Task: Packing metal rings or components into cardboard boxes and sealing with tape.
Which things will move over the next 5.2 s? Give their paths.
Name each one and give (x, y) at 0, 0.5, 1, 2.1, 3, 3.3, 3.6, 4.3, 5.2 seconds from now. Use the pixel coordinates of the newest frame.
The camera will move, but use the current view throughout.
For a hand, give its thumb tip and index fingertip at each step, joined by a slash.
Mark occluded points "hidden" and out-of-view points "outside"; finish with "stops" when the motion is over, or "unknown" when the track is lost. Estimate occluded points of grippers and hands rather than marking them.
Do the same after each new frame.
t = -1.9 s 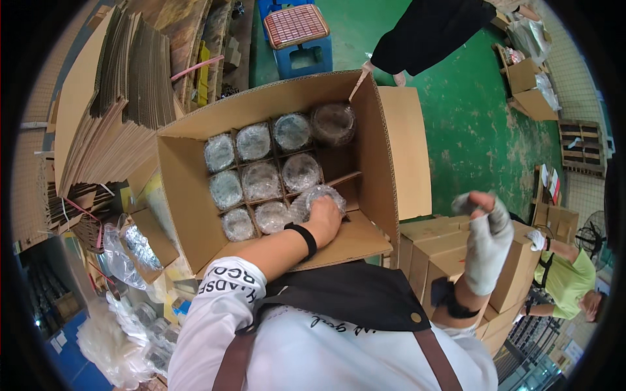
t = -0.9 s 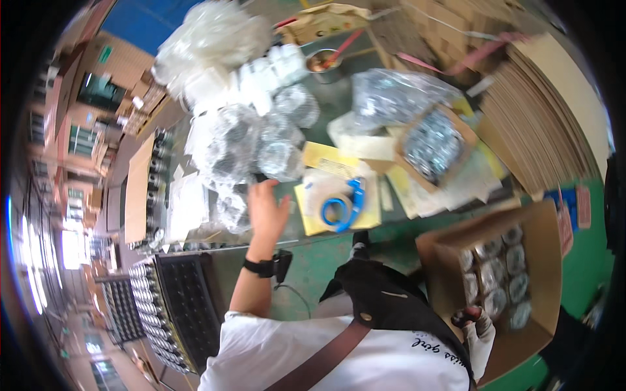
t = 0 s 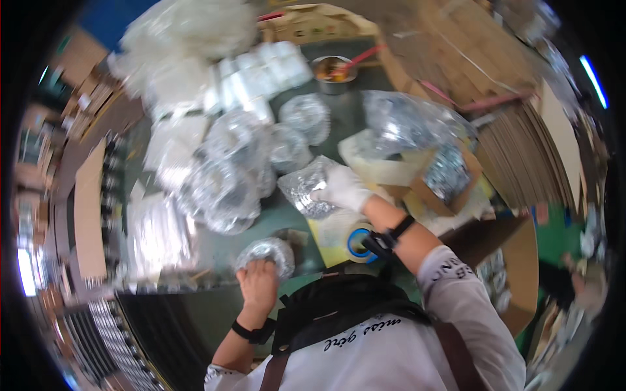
large cardboard carton: (499, 269) (499, 269) (499, 269) (499, 269) (484, 285) stops
bubble-wrapped round component: (309, 188) (516, 301) (491, 317) stops
bubble-wrapped round component: (265, 258) (328, 249) (509, 295) (463, 315) (471, 330) stops
bunch of bagged rings: hidden hidden hidden hidden hidden hidden hidden (433, 183) (500, 237)
left hand: (275, 278)/(271, 271) (323, 258)/(304, 237) (499, 302)/(503, 286) (457, 327)/(456, 321) (479, 255)/(474, 248) (480, 257)/(472, 253) (449, 192)/(443, 185) (425, 182)/(429, 171) (507, 237)/(510, 231)
right hand: (319, 194)/(323, 183) (513, 304)/(518, 301) (499, 305)/(500, 303) (482, 377)/(483, 373) (493, 338)/(489, 339) (493, 339)/(491, 342) (503, 354)/(498, 355) (512, 339)/(515, 334) (513, 242)/(513, 238)

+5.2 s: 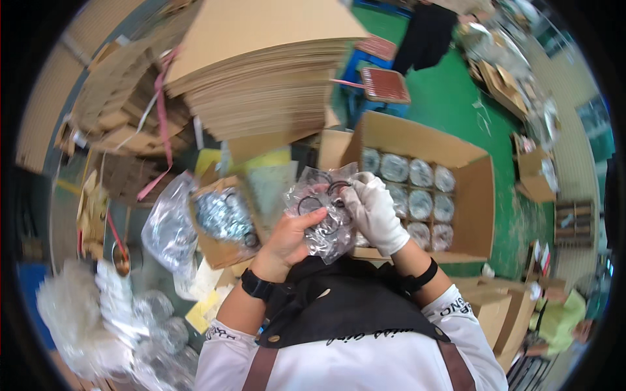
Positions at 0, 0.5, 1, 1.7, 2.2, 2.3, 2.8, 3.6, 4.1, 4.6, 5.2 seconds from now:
bunch of bagged rings: (321, 215) (401, 194) (409, 204) (376, 217) (377, 227) (380, 233) (385, 239) (401, 233) (408, 230) stops
black ring in clear bag: hidden hidden hidden hidden (374, 207) (359, 189) (361, 159) stops
black ring in clear bag: hidden hidden hidden hidden hidden hidden hidden (421, 221) (417, 203) stops
left hand: (324, 210)/(327, 189) (408, 182)/(404, 174) (415, 199)/(411, 191) (382, 210)/(380, 204) (383, 216)/(382, 209) (382, 218)/(381, 210) (387, 226)/(383, 217) (408, 224)/(401, 214) (418, 227)/(408, 211) (419, 228)/(414, 213) (418, 233)/(412, 224)
right hand: (345, 191)/(344, 181) (453, 180)/(447, 187) (431, 186)/(420, 189) (421, 200)/(414, 194) (382, 189)/(381, 194) (377, 176)/(376, 181) (371, 188)/(371, 189) (420, 217)/(416, 213) (427, 205)/(425, 199) (440, 206)/(445, 203) (439, 232)/(437, 229)

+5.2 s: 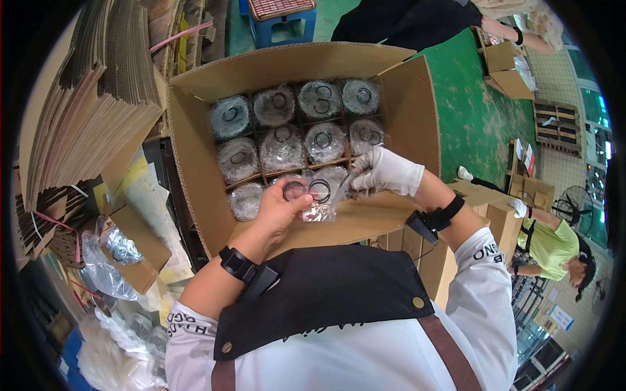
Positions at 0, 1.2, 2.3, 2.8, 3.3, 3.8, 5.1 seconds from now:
bunch of bagged rings: (308, 195) (277, 194) hidden hidden hidden hidden hidden
black ring in clear bag: (344, 180) hidden (368, 178) stops
black ring in clear bag: hidden hidden hidden (143, 263) (158, 259) (208, 213) (182, 347)
left hand: (315, 199)/(310, 184) (289, 202)/(285, 185) (141, 252)/(134, 250) (135, 266)/(134, 258) (147, 259)/(142, 259) (169, 219)/(148, 189) unknown
right hand: (352, 188)/(350, 183) (328, 202)/(327, 185) (323, 172)/(321, 153) (352, 154)/(345, 138) (328, 177)/(321, 156) (234, 211)/(243, 206) (571, 164)/(573, 155)

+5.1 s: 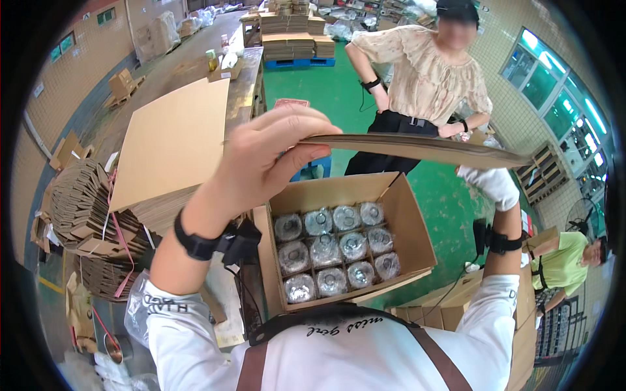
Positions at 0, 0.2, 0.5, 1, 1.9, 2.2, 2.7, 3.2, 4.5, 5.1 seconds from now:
large cardboard carton: (342, 242) (342, 242) (342, 242) (340, 247) (330, 245) (296, 254) (291, 260) (311, 265) (320, 238) (327, 236)
flat cardboard sheet: (411, 149) (356, 195) (344, 238) (346, 242) hidden hidden hidden hidden hidden hidden
blue tape dispenser: outside outside outside outside outside outside (240, 375) (323, 241) (306, 252) (307, 255)
left hand: (315, 154)/(324, 128) (272, 182)/(263, 148) (267, 223)/(258, 209) (340, 252)/(299, 259) (334, 259)/(321, 242) (333, 231)/(319, 225) (278, 257)/(267, 255) (332, 256)/(321, 240) (268, 259)/(269, 260) (277, 242)/(283, 252)
right hand: (461, 169)/(460, 165) (430, 213)/(425, 204) (373, 259)/(366, 244) (377, 266)/(381, 248) (369, 237)/(358, 229) (275, 337)/(258, 338) (241, 374)/(226, 367) (337, 249)/(322, 223) (321, 245)/(313, 238) (314, 253)/(321, 252)

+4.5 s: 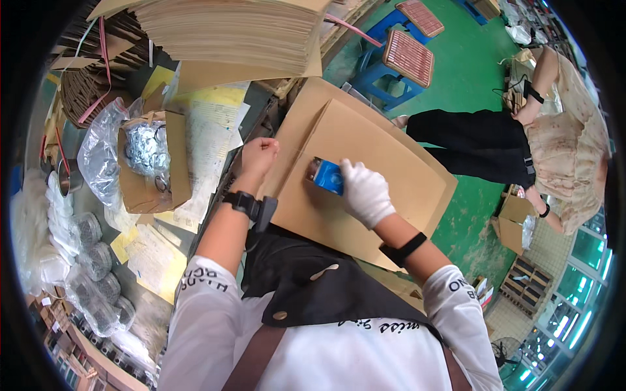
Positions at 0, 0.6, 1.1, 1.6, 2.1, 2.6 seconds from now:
large cardboard carton: (357, 176) (366, 181) (395, 207) (371, 200) (346, 184) (353, 187)
blue tape dispenser: (329, 176) (328, 182) (448, 244) (445, 227) (153, 263) hidden
left hand: (280, 145)/(280, 146) (304, 136)/(301, 148) (413, 244)/(423, 224) (422, 245)/(420, 238) (178, 277)/(164, 278) (313, 100)/(321, 109)
right hand: (351, 185)/(349, 169) (338, 192)/(345, 191) (448, 245)/(447, 246) (444, 233)/(441, 228) (426, 225)/(429, 216) (379, 239)/(372, 238)

